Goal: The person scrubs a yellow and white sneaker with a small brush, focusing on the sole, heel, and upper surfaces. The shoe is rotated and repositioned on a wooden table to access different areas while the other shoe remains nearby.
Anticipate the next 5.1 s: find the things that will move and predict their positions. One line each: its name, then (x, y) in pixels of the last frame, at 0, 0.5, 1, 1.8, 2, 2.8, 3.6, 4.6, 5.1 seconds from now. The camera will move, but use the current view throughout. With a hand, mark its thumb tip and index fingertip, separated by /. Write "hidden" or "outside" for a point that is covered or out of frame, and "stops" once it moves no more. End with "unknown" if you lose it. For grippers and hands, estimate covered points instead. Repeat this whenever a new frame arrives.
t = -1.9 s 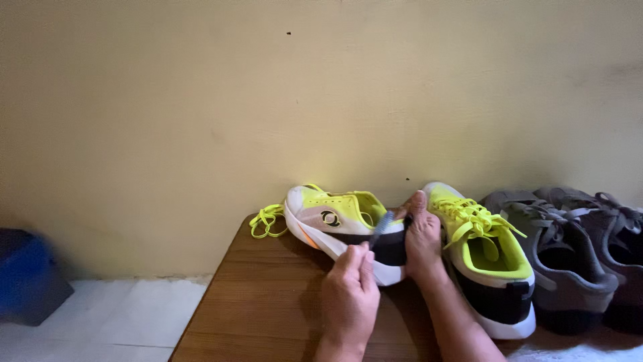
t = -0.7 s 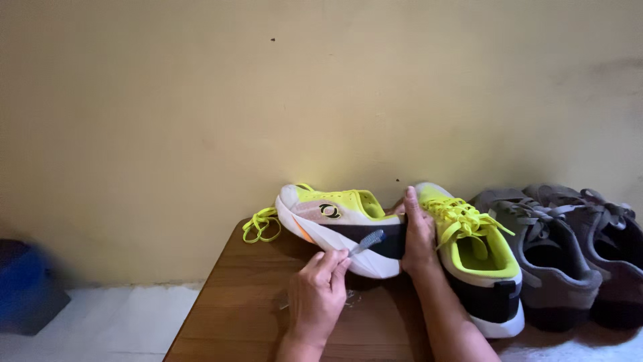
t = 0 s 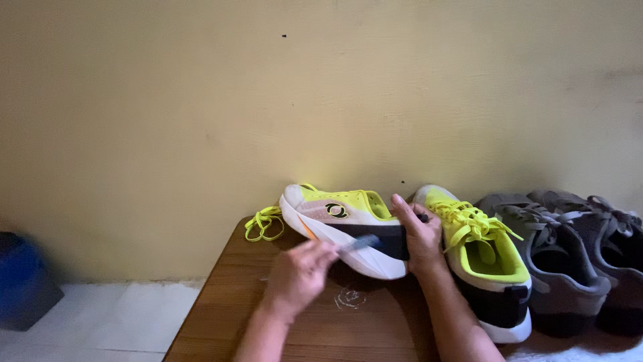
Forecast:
small blue-grey toothbrush: (337, 252) (339, 252) (324, 242) (327, 236) (348, 241) (317, 234) (312, 235) (343, 242) (337, 240)
left hand: (336, 255)/(338, 253) (340, 253)/(342, 252) (329, 245)/(328, 245) (329, 240)/(328, 244) (342, 246)/(342, 245) (321, 239)/(318, 242) (319, 244)/(317, 241) (339, 248)/(338, 243) (336, 249)/(337, 245)
right hand: (398, 200)/(395, 215) (397, 201)/(395, 215) (399, 200)/(396, 214) (400, 201)/(396, 214) (397, 201)/(393, 215) (390, 201)/(388, 221) (363, 215)/(377, 234) (364, 226)/(371, 229) (364, 226)/(371, 228)

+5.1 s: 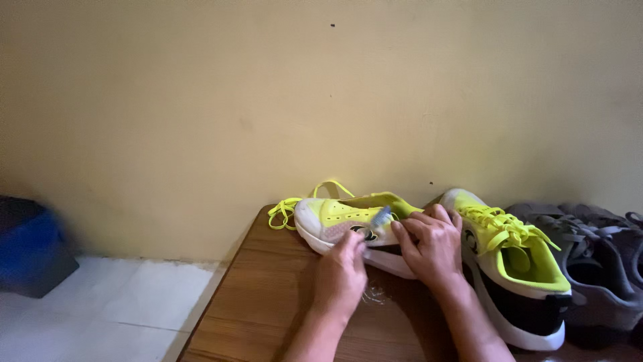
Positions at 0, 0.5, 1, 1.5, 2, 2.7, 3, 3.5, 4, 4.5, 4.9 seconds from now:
unlaced yellow and white sneaker: (372, 231) (374, 231) (374, 229) (382, 226) (389, 219) (385, 219) (387, 205) (390, 204) (384, 208) (386, 221) (385, 227)
small blue-grey toothbrush: (364, 235) (351, 230) (335, 230) (335, 231) (360, 238) (371, 243) (352, 227) (356, 230) (351, 224) (338, 228) (344, 231)
left hand: (363, 244)/(363, 240) (350, 242)/(348, 235) (336, 242)/(334, 238) (339, 243)/(337, 238) (356, 244)/(354, 241) (362, 247)/(365, 246) (351, 237)/(353, 234) (352, 237)/(352, 236) (346, 235)/(346, 235) (336, 239)/(337, 232) (344, 240)/(343, 232)
right hand: (394, 224)/(401, 227) (388, 232)/(398, 224) (382, 231)/(400, 226) (393, 224)/(401, 203) (404, 213)/(407, 198) (396, 239)/(399, 198) (406, 224)/(419, 187) (410, 223)/(423, 187) (403, 228)/(415, 189) (389, 235)/(405, 191) (401, 233)/(399, 203)

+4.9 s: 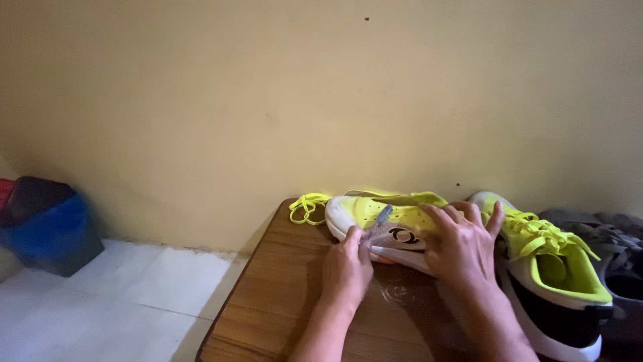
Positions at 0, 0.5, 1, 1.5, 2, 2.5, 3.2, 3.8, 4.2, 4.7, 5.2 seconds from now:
small blue-grey toothbrush: (367, 232) (341, 236) (327, 231) (329, 233) (334, 246) (333, 255) (303, 251) (324, 257) (317, 252) (314, 256) (296, 243)
left hand: (367, 241)/(366, 233) (340, 247)/(338, 237) (328, 246)/(326, 230) (331, 246)/(332, 241) (332, 250)/(331, 246) (329, 259)/(330, 254) (307, 254)/(310, 248) (322, 256)/(322, 252) (314, 255)/(315, 253) (313, 257)/(314, 252) (300, 247)/(300, 243)
right hand: (427, 237)/(426, 208) (409, 235)/(423, 217) (404, 227)/(424, 217) (370, 263)/(374, 214) (369, 273)/(373, 226) (370, 274)/(371, 230) (372, 275)/(371, 229) (368, 276)/(373, 229) (367, 276)/(372, 230) (345, 274)/(352, 220) (353, 267)/(356, 225)

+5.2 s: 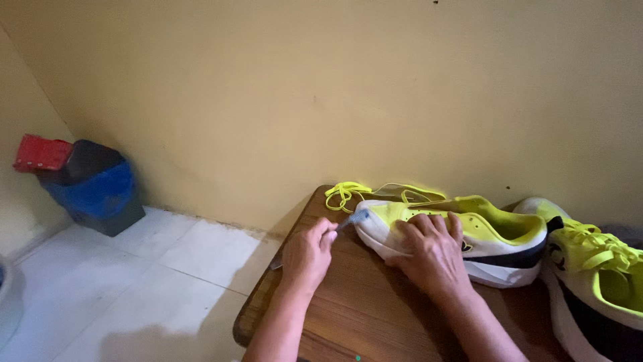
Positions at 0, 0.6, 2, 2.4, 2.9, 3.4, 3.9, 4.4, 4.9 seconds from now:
unlaced yellow and white sneaker: (451, 238) (442, 235) (436, 237) (442, 244) (453, 245) (453, 253) (459, 248) stops
small blue-grey toothbrush: (333, 230) (366, 241) (378, 251) (377, 253) (392, 272) (415, 281) (410, 260) (411, 264) (408, 285)
left hand: (337, 234)/(336, 231) (355, 236)/(360, 234) (377, 256)/(377, 251) (380, 254)/(379, 247) (393, 278)/(395, 273) (425, 284)/(423, 281) (414, 267)/(411, 265) (416, 271)/(411, 267) (415, 290)/(408, 292)
right hand: (388, 263)/(397, 221) (396, 272)/(397, 233) (445, 216)/(435, 208) (436, 229)/(445, 202) (464, 245)/(502, 218) (468, 250)/(482, 226) (468, 243)/(489, 220) (461, 250)/(499, 238) (476, 255)/(493, 238)

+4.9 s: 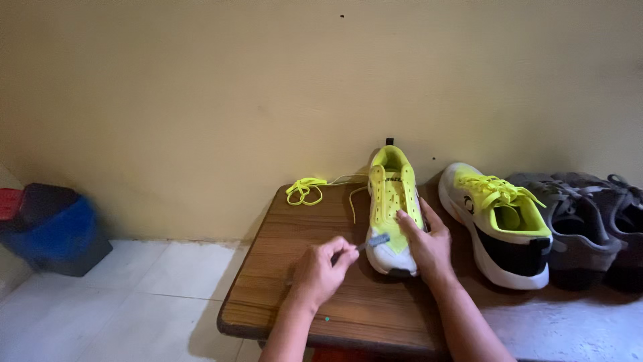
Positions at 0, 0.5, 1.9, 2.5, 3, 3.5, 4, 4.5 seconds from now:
unlaced yellow and white sneaker: (393, 210) (388, 208) (391, 207) (379, 215) (380, 218) (374, 202) (371, 187) (374, 185)
small blue-grey toothbrush: (352, 250) (362, 270) (355, 268) (351, 248) (349, 252) (353, 234) (397, 226) (407, 231)
left hand: (357, 253)/(353, 257) (369, 273)/(363, 271) (359, 273)/(355, 272) (356, 253)/(352, 255) (350, 254)/(345, 259) (355, 243)/(353, 245) (398, 233)/(394, 232) (402, 234)/(398, 240)
right hand: (401, 214)/(415, 199) (395, 216)/(413, 201) (399, 218)/(417, 200) (399, 224)/(406, 205) (401, 224)/(410, 213) (392, 260)/(403, 208) (405, 232)/(415, 201) (408, 230)/(415, 200)

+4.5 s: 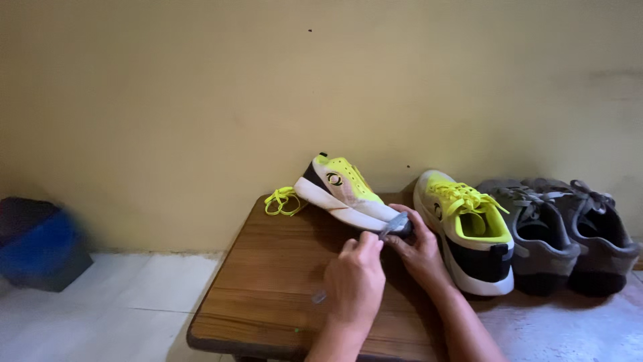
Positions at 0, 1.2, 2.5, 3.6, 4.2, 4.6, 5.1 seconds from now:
small blue-grey toothbrush: (379, 238) (355, 203) (354, 201) (330, 196) (336, 197) (326, 197) (336, 200)
left hand: (374, 240)/(370, 247) (355, 216)/(356, 214) (350, 222)/(353, 201) (329, 215)/(332, 194) stops
right hand: (383, 237)/(390, 207) (395, 203)/(406, 191) (395, 199)/(406, 187) (389, 202)/(409, 189) (390, 201)/(408, 188) (389, 200)/(407, 191) (393, 199)/(412, 191)

